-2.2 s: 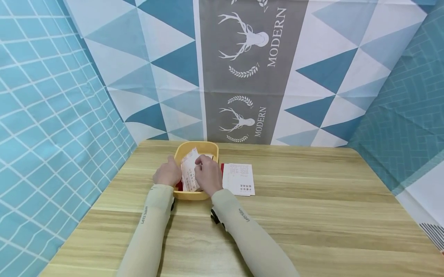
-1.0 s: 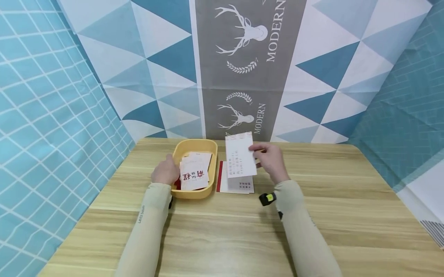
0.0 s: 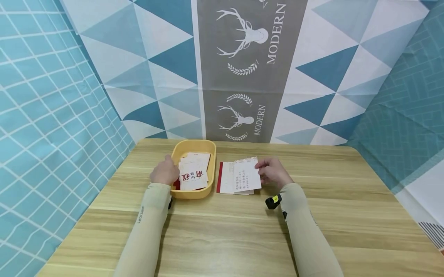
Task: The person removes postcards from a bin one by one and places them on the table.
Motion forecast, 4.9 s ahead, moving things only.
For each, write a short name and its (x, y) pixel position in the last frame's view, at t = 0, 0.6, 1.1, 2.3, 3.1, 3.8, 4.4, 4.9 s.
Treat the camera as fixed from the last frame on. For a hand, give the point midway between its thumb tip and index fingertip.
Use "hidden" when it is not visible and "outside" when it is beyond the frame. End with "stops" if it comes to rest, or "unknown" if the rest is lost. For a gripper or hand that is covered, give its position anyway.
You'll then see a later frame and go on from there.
white postcard with small text and a patterned top edge: (247, 175) (246, 177) (245, 178) (245, 179) (246, 180) (246, 180) (236, 181) (236, 181)
right hand: (254, 171) (251, 173) (250, 175) (250, 178) (250, 179) (247, 171) (186, 176) (187, 178)

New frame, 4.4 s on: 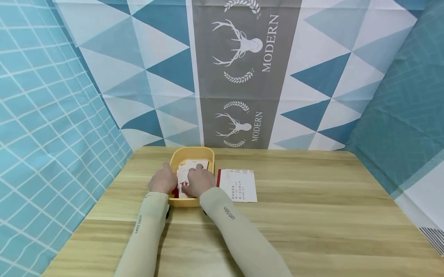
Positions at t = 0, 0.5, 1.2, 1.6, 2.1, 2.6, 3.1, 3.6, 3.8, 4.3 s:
white postcard with large red Chinese characters: (187, 182) (186, 182) (187, 179) (216, 158) (257, 177) (247, 185) stops
right hand: (183, 184) (185, 185) (186, 176) (220, 155) (264, 170) (254, 180) stops

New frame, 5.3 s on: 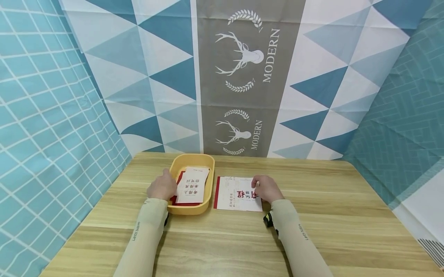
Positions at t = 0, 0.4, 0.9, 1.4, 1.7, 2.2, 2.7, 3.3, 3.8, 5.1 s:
white postcard with three rows of Chinese characters: (192, 185) (192, 185) (192, 185) (192, 185) (191, 180) (185, 186) (193, 172) (253, 174) (262, 174) (254, 193)
right hand: (252, 191) (251, 191) (247, 183) (185, 188) (181, 189) (182, 185) (197, 169) (260, 168) (271, 170) (260, 190)

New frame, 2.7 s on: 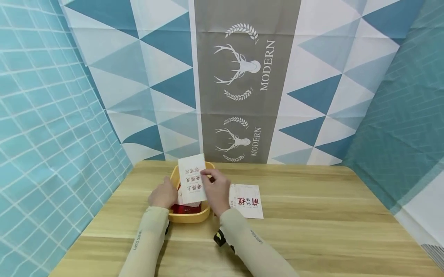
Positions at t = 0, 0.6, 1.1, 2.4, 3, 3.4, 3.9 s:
white postcard with three rows of Chinese characters: (193, 178) (252, 180) (262, 179) (254, 199) stops
right hand: (197, 175) (259, 174) (271, 175) (260, 196) stops

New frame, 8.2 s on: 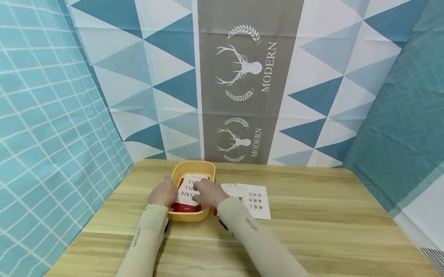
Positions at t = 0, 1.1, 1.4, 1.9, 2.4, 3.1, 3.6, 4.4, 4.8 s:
white TIME WILL TELL postcard: (190, 189) (192, 185) (191, 186) (200, 186) (234, 170) (263, 185) (262, 196) (262, 199) (262, 201)

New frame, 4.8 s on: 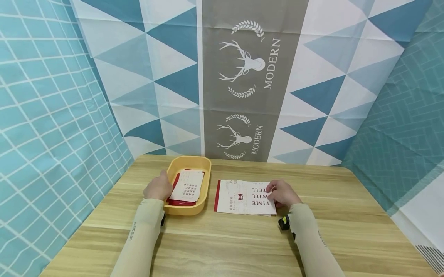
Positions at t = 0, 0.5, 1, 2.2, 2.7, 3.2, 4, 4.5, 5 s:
white postcard with a block of small Chinese text: (188, 186) (188, 186) (188, 186) (188, 186) (188, 182) (183, 184) (181, 188) (181, 188) (206, 164)
right hand: (265, 197) (265, 198) (266, 198) (181, 190) (180, 193) (182, 182) (182, 181) (185, 183) (215, 162)

